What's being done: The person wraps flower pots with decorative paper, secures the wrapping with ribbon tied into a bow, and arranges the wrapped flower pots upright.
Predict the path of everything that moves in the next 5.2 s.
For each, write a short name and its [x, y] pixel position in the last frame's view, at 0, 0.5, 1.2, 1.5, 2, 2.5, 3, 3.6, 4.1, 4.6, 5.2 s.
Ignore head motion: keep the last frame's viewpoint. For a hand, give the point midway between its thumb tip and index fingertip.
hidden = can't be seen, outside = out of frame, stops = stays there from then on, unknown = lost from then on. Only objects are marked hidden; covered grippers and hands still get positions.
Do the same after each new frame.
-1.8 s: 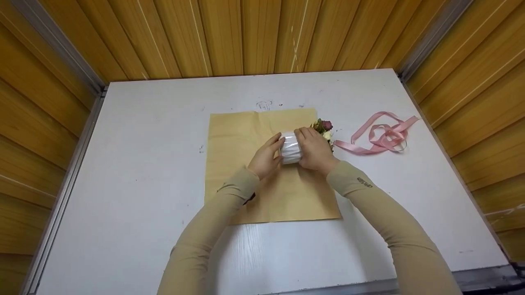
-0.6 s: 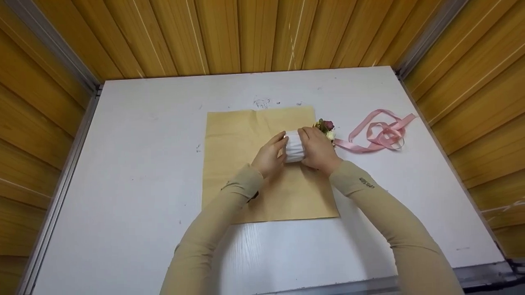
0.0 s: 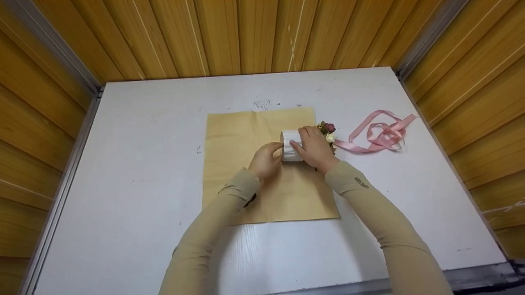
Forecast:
left hand: [287, 153] [281, 154] [222, 149] [208, 157] [205, 156] [203, 153] [208, 155] [210, 161] [210, 153] [218, 142] [237, 131]
right hand: [300, 139] [293, 135] [293, 136] [293, 136] [293, 136] [292, 136] [293, 137] [292, 136] [292, 136] [292, 136] [298, 127]

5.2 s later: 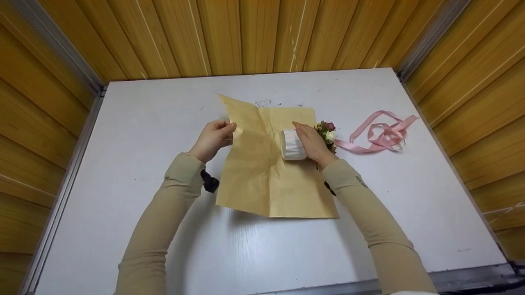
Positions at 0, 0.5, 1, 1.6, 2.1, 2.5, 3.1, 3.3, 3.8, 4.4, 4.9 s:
white flower pot with artificial roses: [299, 144] [302, 144] [314, 143] [314, 143] [314, 143] hidden hidden hidden hidden [330, 125] [329, 125]
green and tan wrapping paper: [270, 162] [279, 165] [286, 165] [297, 161] [298, 160] [307, 154] [309, 152] [309, 152] [308, 156] [304, 160] [303, 160]
left hand: [238, 130] [272, 123] [285, 123] [303, 131] [309, 135] [311, 136] [309, 140] [309, 141] [308, 142] [304, 145] [297, 142]
right hand: [299, 127] [309, 120] [317, 116] [326, 114] [330, 108] [317, 101] [330, 112] [331, 114] [306, 136] [305, 145] [306, 145]

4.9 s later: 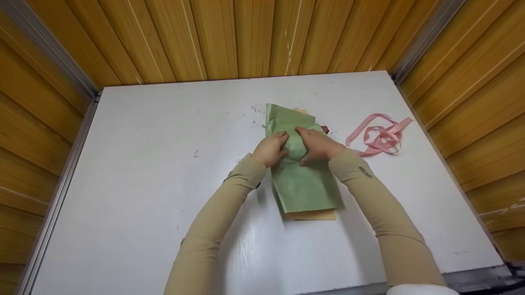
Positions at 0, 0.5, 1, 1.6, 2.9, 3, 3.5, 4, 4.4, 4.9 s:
white flower pot with artificial roses: [325, 129] [326, 130] [327, 130] [329, 130] hidden hidden [263, 118] [257, 120] [259, 120] [262, 120]
green and tan wrapping paper: [299, 164] [300, 165] [301, 161] [298, 161] [291, 152] [289, 151] [277, 150] stops
left hand: [293, 146] [293, 150] [293, 150] [293, 150] [290, 152] [289, 152] [283, 166] [267, 150] [267, 150] [262, 154]
right hand: [303, 149] [302, 151] [306, 131] [311, 150] [300, 144] [299, 144] [289, 148] [287, 150] [284, 145] [284, 143]

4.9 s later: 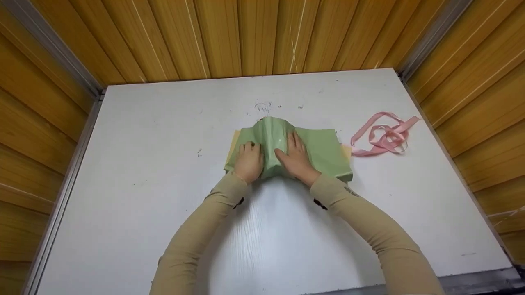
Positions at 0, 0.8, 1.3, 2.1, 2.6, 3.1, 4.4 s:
green and tan wrapping paper: [278, 148] [281, 150] [282, 149] [281, 153] [284, 153] [284, 152] [289, 152]
left hand: [265, 154] [271, 153] [244, 156] [232, 174] [232, 164] [239, 162] [255, 152]
right hand: [288, 142] [291, 143] [284, 139] [277, 141] [276, 143] stops

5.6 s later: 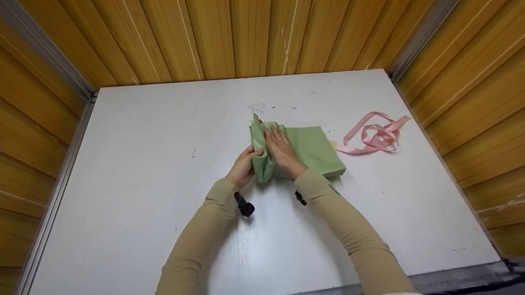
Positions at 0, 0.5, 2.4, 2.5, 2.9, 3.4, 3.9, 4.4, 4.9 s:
left hand: [269, 147] [265, 148] [285, 158] [285, 160] stops

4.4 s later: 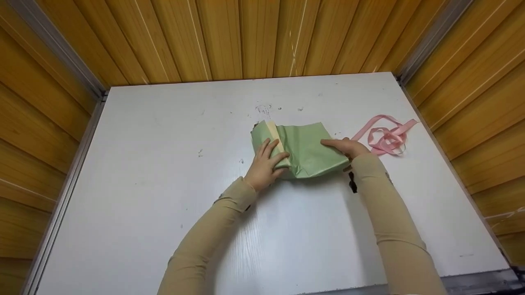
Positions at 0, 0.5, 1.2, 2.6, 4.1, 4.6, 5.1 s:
green and tan wrapping paper: [295, 151] [295, 150] [295, 150] [292, 147] [286, 146] [287, 146] [276, 148]
right hand: [336, 144] [332, 150] [331, 149] [317, 132] unknown

